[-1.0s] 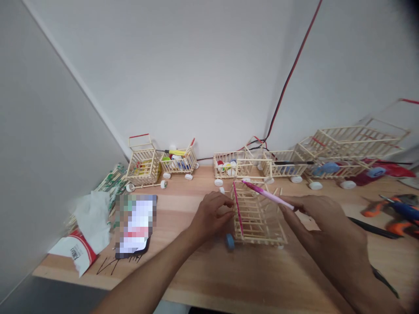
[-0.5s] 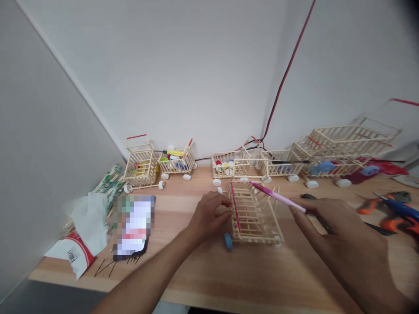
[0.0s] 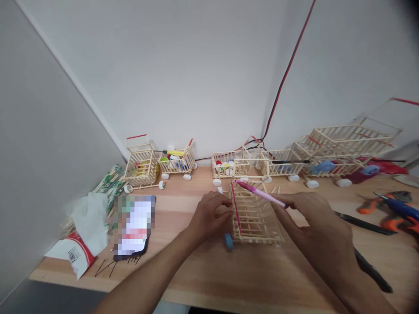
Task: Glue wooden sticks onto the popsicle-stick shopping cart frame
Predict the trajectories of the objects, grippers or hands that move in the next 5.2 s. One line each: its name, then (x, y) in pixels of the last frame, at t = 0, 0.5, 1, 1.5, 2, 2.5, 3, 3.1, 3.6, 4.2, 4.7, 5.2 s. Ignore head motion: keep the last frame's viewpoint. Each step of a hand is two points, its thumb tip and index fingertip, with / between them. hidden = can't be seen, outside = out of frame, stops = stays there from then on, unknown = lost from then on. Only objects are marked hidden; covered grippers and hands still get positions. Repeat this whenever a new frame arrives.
pink and white marker pen: (262, 194) (283, 196) (281, 193) (280, 195) (273, 189) (290, 193) (285, 188) (285, 188) (274, 186) (278, 187) (309, 193) outside
right hand: (276, 203)/(276, 201) (303, 206)/(302, 203) (299, 204)/(299, 201) (298, 206)/(296, 199) (291, 199)/(286, 194) (313, 203)/(309, 197) (305, 193)/(302, 194) (306, 194)/(302, 194) (292, 191)/(290, 192) (298, 192)/(296, 193) (341, 201)/(336, 204) outside

